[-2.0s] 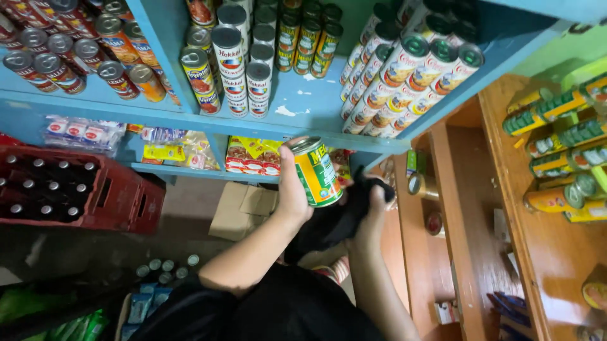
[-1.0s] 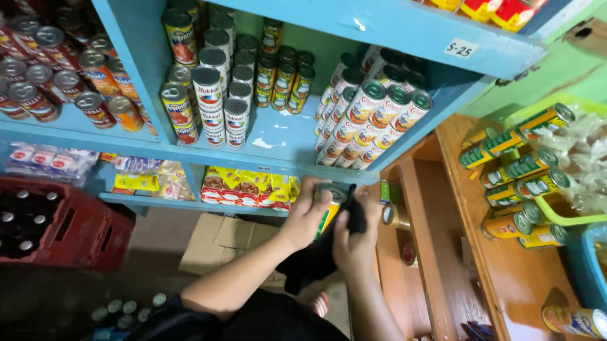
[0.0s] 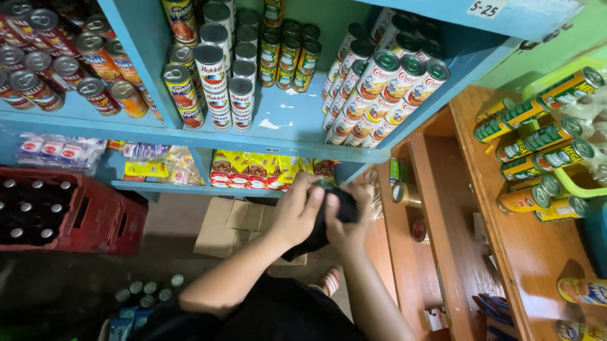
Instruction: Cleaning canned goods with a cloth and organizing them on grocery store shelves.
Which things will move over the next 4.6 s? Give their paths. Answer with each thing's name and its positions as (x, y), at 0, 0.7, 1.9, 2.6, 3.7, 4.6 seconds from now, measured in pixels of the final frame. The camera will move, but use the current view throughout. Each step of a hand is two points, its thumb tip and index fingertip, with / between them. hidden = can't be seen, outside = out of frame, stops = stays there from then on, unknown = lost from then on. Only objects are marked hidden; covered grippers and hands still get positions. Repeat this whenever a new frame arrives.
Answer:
green and yellow Mega sardine can: (323, 192) (325, 223) (310, 215) hidden hidden (331, 237)
black cloth: (322, 223) (333, 241) (319, 233) (340, 243) (338, 246) (369, 260)
left hand: (318, 188)/(324, 181) (329, 189)/(338, 189) (323, 178)/(322, 180) (340, 199)/(344, 211) (341, 206)/(344, 204) (332, 205)/(349, 220)
right hand: (330, 197)/(342, 186) (350, 196)/(354, 200) (334, 191)/(340, 195) (346, 205)/(357, 210) (343, 211)/(354, 215) (434, 215)/(414, 220)

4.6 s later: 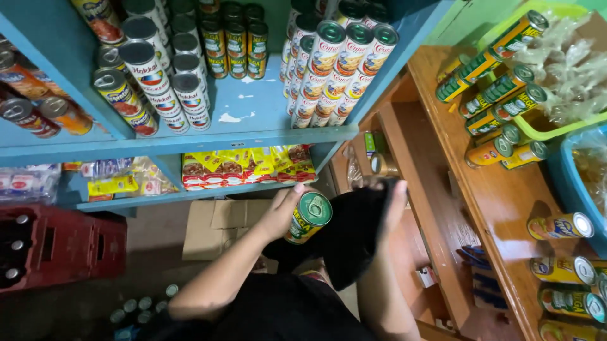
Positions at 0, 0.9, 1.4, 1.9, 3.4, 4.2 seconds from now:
green and yellow Mega sardine can: (308, 218) (298, 210) (293, 206) (298, 200) (290, 199) (285, 197)
black cloth: (349, 232) (300, 231) (327, 218) (300, 233) (293, 229) (294, 213)
left hand: (303, 186)/(323, 197) (301, 188)/(302, 187) (285, 179)/(297, 182) (287, 191)/(301, 187) (286, 163)/(293, 171) (272, 158)/(283, 166)
right hand: (403, 176)/(385, 185) (309, 193)/(316, 189) (354, 182)/(351, 185) (302, 203)/(311, 197) (295, 187)/(298, 176) (292, 167)/(288, 153)

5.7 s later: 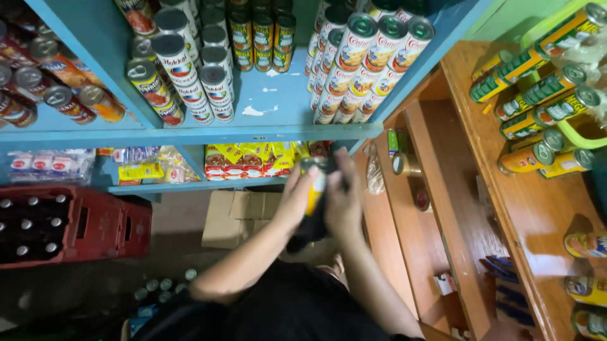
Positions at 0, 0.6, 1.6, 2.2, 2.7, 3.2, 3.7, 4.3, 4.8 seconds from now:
green and yellow Mega sardine can: (314, 185) (315, 190) (339, 203) (331, 194) (340, 203) (322, 172) (323, 180) (328, 176) (316, 172)
black cloth: (315, 218) (317, 217) (335, 244) (326, 234) (330, 239) (315, 223) (345, 222) (333, 237) (316, 234)
left hand: (318, 173)/(319, 155) (309, 168)/(320, 164) (356, 196)/(349, 174) (319, 165)/(333, 151) (340, 182)/(341, 162) (332, 166)/(324, 146) (301, 154)/(329, 166) (323, 155)/(327, 168) (312, 150)/(314, 161)
right hand: (324, 174)/(327, 156) (335, 180)/(337, 158) (360, 199)/(363, 175) (349, 207)/(360, 179) (354, 201)/(356, 190) (327, 207)/(342, 179) (370, 203)/(382, 193) (335, 198)/(345, 193) (325, 204)/(334, 198)

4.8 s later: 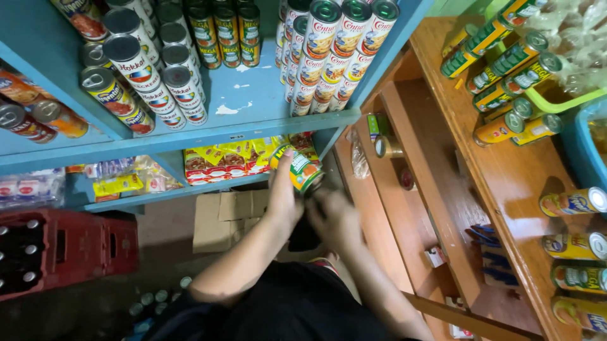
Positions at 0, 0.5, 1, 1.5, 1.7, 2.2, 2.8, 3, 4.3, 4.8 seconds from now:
green and yellow Mega sardine can: (299, 169) (289, 174) (290, 169) (283, 172) (283, 169) (320, 158) (395, 135) (402, 137) (395, 131) (399, 128)
black cloth: (305, 230) (307, 221) (297, 224) (302, 216) (298, 219) (326, 216) (419, 191) (423, 182) (447, 158) (436, 178)
left hand: (292, 147)/(295, 157) (279, 150)/(282, 157) (280, 146)/(281, 154) (271, 148)/(274, 156) (270, 144)/(272, 154) (314, 136)/(313, 146) (382, 111)/(393, 120) (392, 116)/(396, 124) (379, 108)/(391, 117) (385, 104)/(395, 115)
right hand: (311, 199)/(319, 192) (310, 182)/(322, 190) (304, 186)/(315, 196) (313, 175)/(320, 186) (304, 182)/(309, 192) (344, 175)/(347, 186) (428, 162)/(435, 161) (415, 152)/(424, 147) (484, 104)/(478, 112) (431, 152)/(433, 138)

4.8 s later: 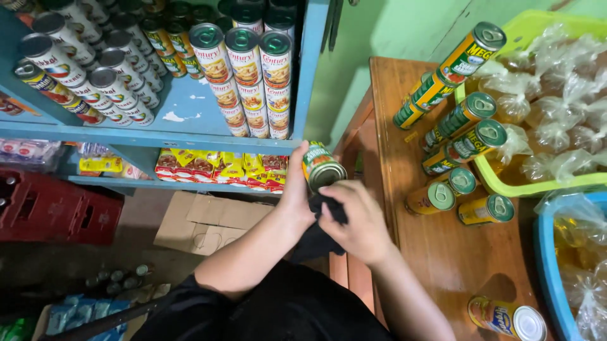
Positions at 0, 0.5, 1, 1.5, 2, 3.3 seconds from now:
green and yellow Mega sardine can: (322, 168) (318, 176) (318, 173) (325, 179) (314, 179) (311, 173)
black cloth: (321, 235) (338, 224) (336, 231) (336, 234) (324, 236) (330, 225)
left hand: (303, 140)/(324, 153) (303, 147)/(328, 157) (297, 146)/(320, 157) (303, 149)/(325, 164) (294, 151)/(315, 163) (299, 150)/(305, 156)
right hand: (326, 204)/(324, 188) (345, 184)/(356, 173) (340, 195)/(338, 179) (344, 193)/(334, 186) (332, 201)/(328, 191) (331, 189)/(336, 181)

